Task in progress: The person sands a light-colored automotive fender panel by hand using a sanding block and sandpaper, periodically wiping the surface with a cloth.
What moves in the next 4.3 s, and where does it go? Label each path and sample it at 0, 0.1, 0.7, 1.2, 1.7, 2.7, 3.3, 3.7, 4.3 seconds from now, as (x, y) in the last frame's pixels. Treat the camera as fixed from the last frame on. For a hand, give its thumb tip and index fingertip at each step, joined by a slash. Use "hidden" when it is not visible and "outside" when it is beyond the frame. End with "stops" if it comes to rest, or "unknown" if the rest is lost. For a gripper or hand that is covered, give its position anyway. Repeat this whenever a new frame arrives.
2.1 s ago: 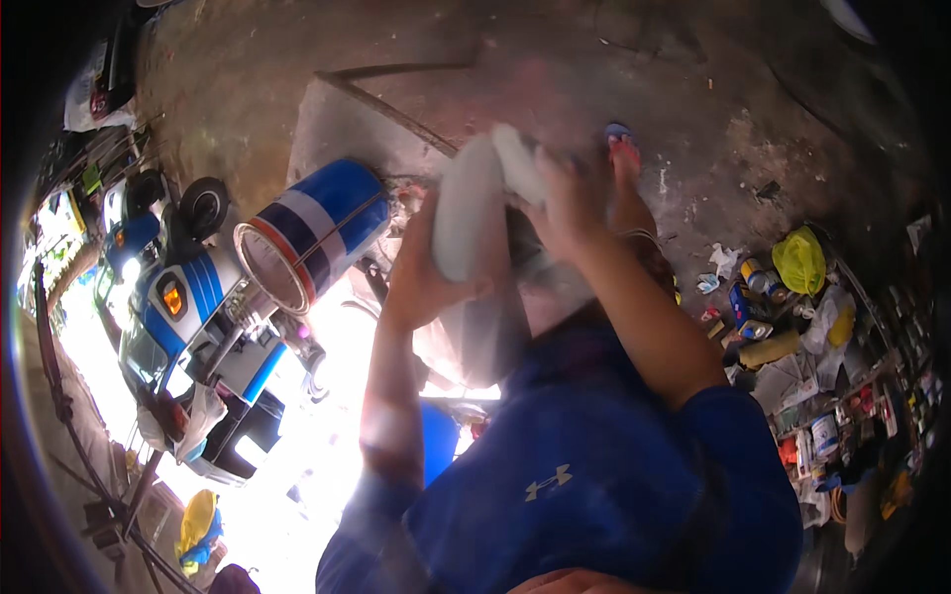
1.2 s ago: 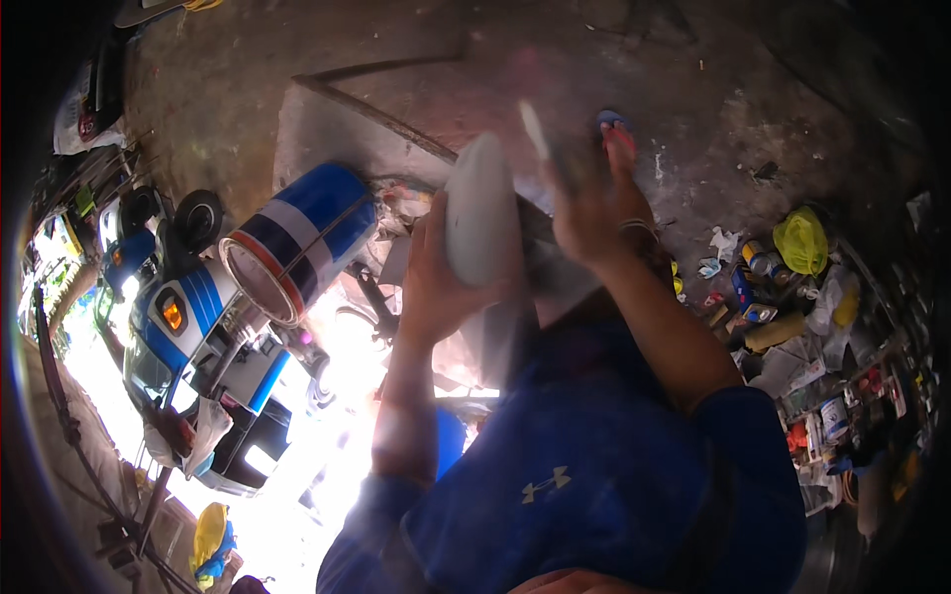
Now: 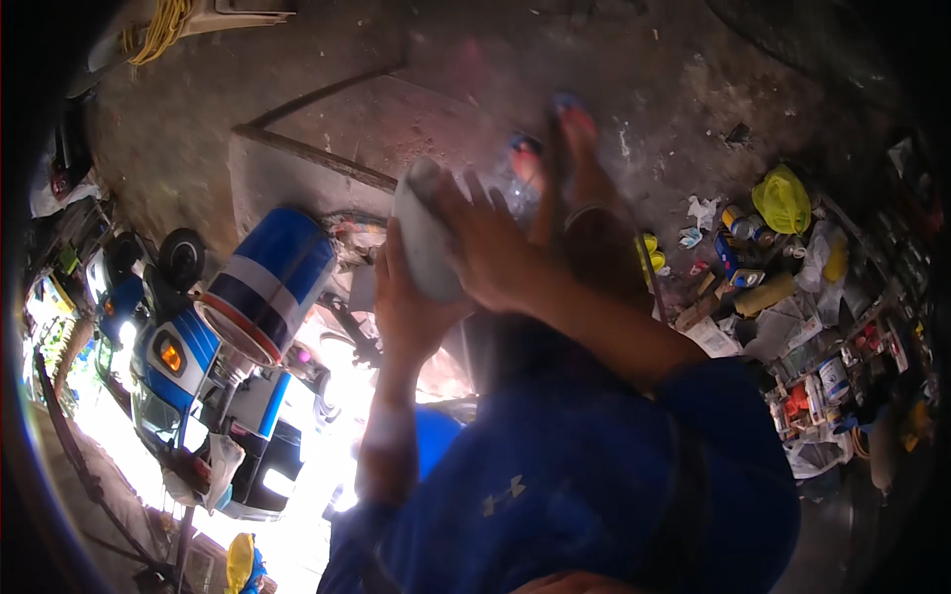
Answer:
sanding block wrapped in sandpaper: (429, 187) (432, 228) (425, 194) (490, 145) (484, 172) (464, 146) (436, 78) (402, 74) (454, 98)
light gray fender panel: (437, 260) (435, 259) (432, 264) (442, 256) (421, 275) stops
left hand: (476, 292)/(392, 220) (478, 293)/(394, 220) (482, 299)/(397, 228) (478, 283)/(394, 226) (489, 218)/(458, 195) (464, 178)/(454, 173) (437, 106)/(419, 116) (409, 103)/(389, 122) (446, 123)/(406, 118)
right hand: (439, 250)/(438, 190) (448, 269)/(442, 212) (433, 256)/(433, 198) (516, 140)/(509, 116) (500, 202)/(492, 150) (592, 124)/(585, 82) (549, 12)/outside (515, 1)/outside (506, 16)/outside

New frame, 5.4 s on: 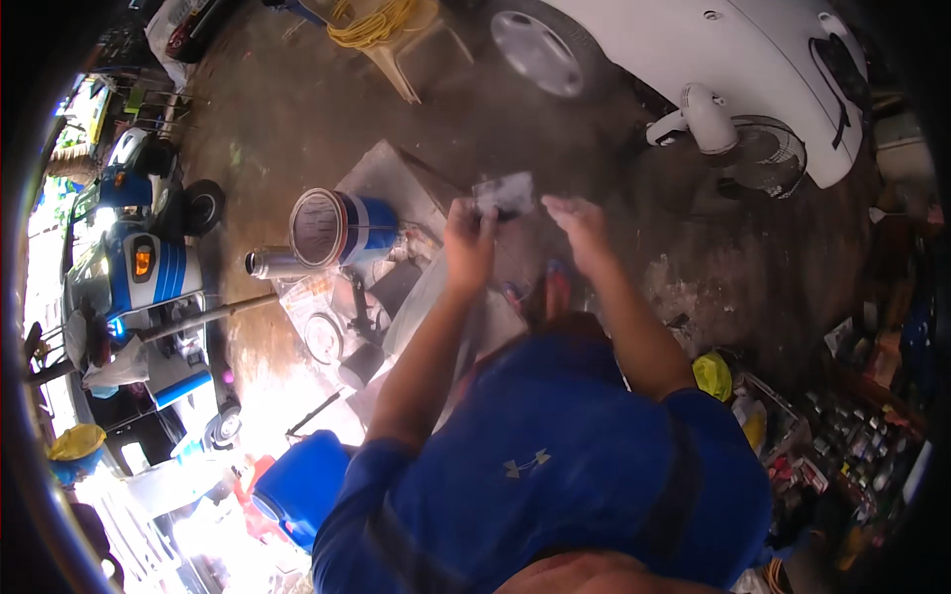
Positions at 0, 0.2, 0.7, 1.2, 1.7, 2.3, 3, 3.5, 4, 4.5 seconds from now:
sanding block wrapped in sandpaper: (502, 196) (510, 209) (504, 242) (511, 274) (462, 262) (484, 266) (457, 272) (474, 244) (460, 252) (460, 267)
light gray fender panel: (421, 304) (421, 304) (421, 304) (450, 295) (441, 296) (456, 302) (446, 291) (447, 295) (438, 298) (438, 296)
left hand: (491, 222)/(483, 220) (498, 225)/(488, 217) (490, 263)/(483, 240) (450, 313)/(427, 276) (453, 334)/(421, 281) (470, 271)/(464, 255) (451, 325)/(425, 271) (452, 343)/(418, 285) (451, 347)/(413, 284) (444, 350)/(407, 287)
right hand: (543, 218)/(553, 208) (549, 200)/(555, 200) (519, 231)/(530, 204) (499, 276)/(511, 252) (452, 277)/(472, 252) (497, 267)/(489, 255) (454, 302)/(463, 271) (461, 261)/(484, 243) (446, 276)/(471, 249) (450, 288)/(463, 260)

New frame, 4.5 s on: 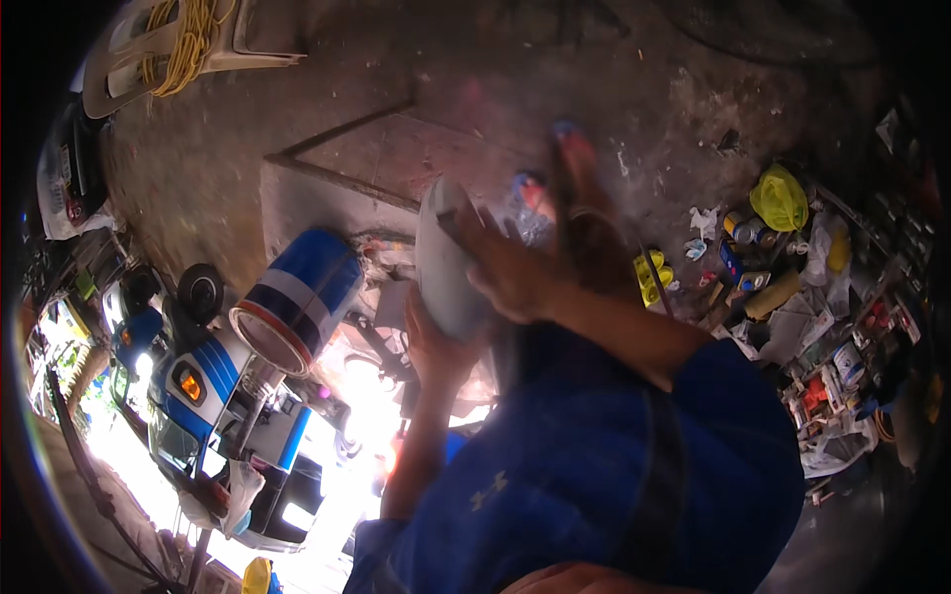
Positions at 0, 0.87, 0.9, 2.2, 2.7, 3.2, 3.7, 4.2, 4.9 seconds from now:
sanding block wrapped in sandpaper: (456, 226) (450, 208) (463, 235) (445, 199) (465, 182) (450, 174) (452, 249) (463, 219) (453, 199)
left hand: (492, 329)/(410, 285) (497, 332)/(415, 286) (495, 333)/(414, 287) (498, 332)/(413, 288) (496, 340)/(409, 296) (497, 337)/(416, 286) (494, 324)/(414, 279) (471, 314)/(412, 286) (473, 314)/(412, 282)
right hand: (459, 262)/(455, 212) (465, 250)/(448, 211) (473, 274)/(454, 234) (449, 233)/(440, 192) (473, 190)/(441, 174) (447, 211)/(436, 166) (460, 291)/(456, 243) (461, 272)/(475, 221) (453, 240)/(462, 190)

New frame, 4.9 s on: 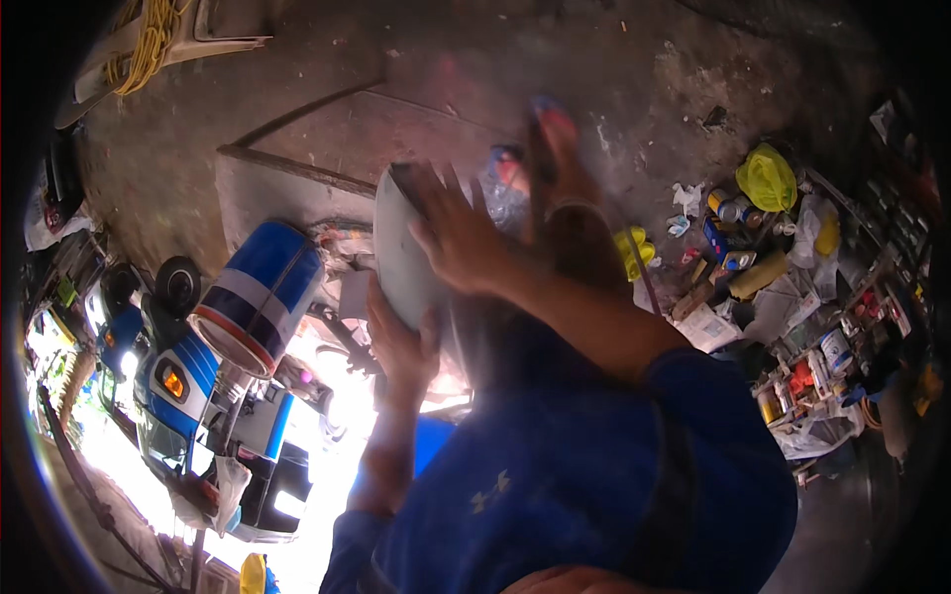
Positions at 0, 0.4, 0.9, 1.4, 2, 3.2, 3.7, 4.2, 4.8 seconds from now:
sanding block wrapped in sandpaper: (410, 186) (411, 190) (396, 167) (408, 225) (403, 171) (535, 116) (554, 155) (512, 170) (480, 171)
light gray fender panel: (413, 267) (413, 271) (413, 269) (407, 271) (412, 268) (435, 279) (440, 285) (441, 284) (414, 279)
left hand: (437, 307)/(373, 276) (437, 312)/(372, 280) (437, 318)/(370, 283) (438, 318)/(371, 285) (441, 316)/(376, 285) (434, 234)/(408, 181) (434, 214)/(418, 179) (432, 229)/(412, 176) (443, 305)/(358, 246)
right hand: (411, 230)/(420, 176) (415, 246)/(419, 187) (401, 225)/(403, 172) (420, 275)/(417, 222) (401, 213)/(414, 160) (539, 116)/(527, 151) (557, 162)/(550, 137) (509, 189)/(505, 164) (488, 202)/(476, 171)

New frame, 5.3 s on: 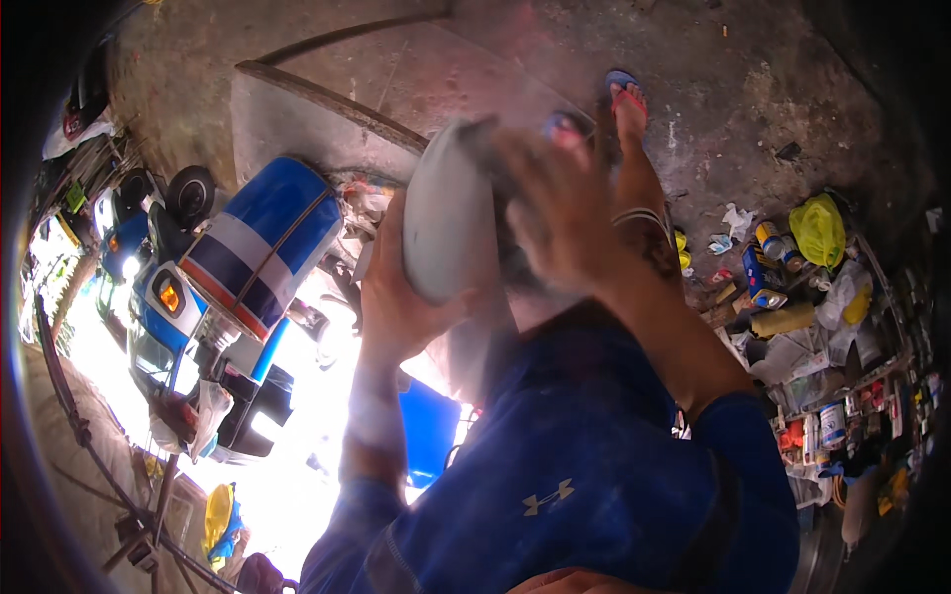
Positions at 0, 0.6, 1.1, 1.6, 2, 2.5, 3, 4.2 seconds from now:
sanding block wrapped in sandpaper: (487, 148) (454, 214) (459, 214) (451, 212) (453, 162) (456, 169) (447, 187) (550, 167)
light gray fender panel: (453, 245) (443, 254) (443, 250) (440, 250) (441, 250) (440, 249) (436, 238) (480, 256)
left hand: (494, 299)/(398, 193) (489, 293)/(411, 190) (488, 288)/(408, 185) (487, 296)/(411, 191) (484, 288)/(406, 183) (483, 288)/(405, 184) (478, 273)/(408, 181) (489, 217)/(488, 145)
right hand: (512, 217)/(503, 138) (470, 275)/(471, 199) (469, 263)/(481, 186) (463, 272)/(476, 193) (461, 263)/(471, 188) (463, 243)/(478, 166) (452, 245)/(471, 162) (566, 175)/(523, 153)

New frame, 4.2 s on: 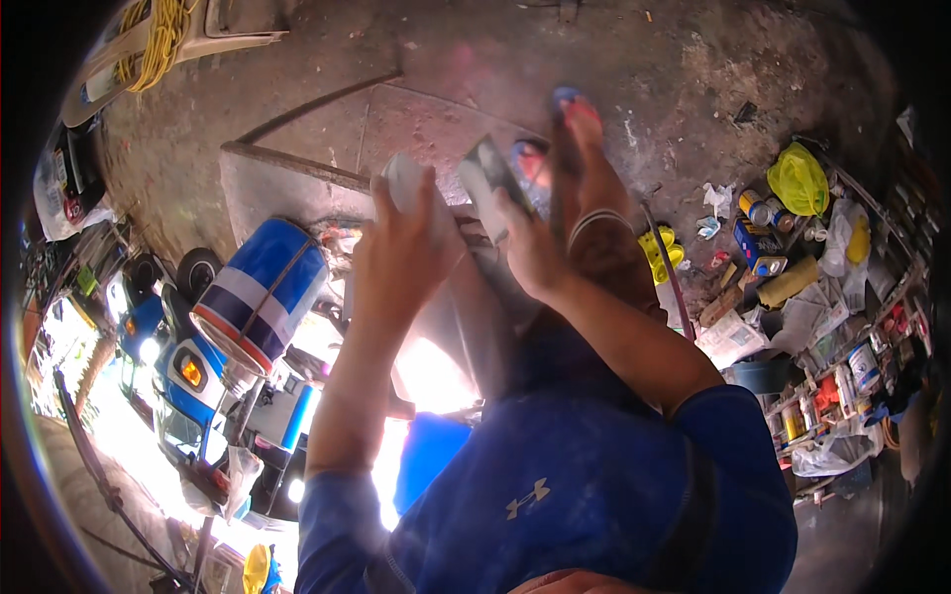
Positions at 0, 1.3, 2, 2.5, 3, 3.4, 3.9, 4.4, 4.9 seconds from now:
sanding block wrapped in sandpaper: (492, 184) (460, 157) (424, 178) (418, 247) (432, 145) (428, 227) (422, 151) (438, 77) (536, 183)
light gray fender panel: (446, 275) (441, 254) (429, 265) (415, 266) (428, 258) (417, 263) (426, 262) (428, 263) (460, 266)
left hand: (448, 240)/(432, 177) (499, 312)/(399, 257) (489, 318)/(382, 267) (483, 318)/(377, 272) (490, 317)/(380, 264) (481, 319)/(377, 269) (487, 320)/(381, 265) (467, 311)/(370, 266) (450, 175)/(385, 166)
right hand: (504, 186)/(469, 179) (455, 213)/(436, 159) (422, 215)/(426, 157) (422, 290)/(425, 224) (417, 180)/(433, 134) (428, 278)/(427, 215) (420, 191)/(436, 137) (424, 102)/(441, 107) (549, 192)/(540, 134)

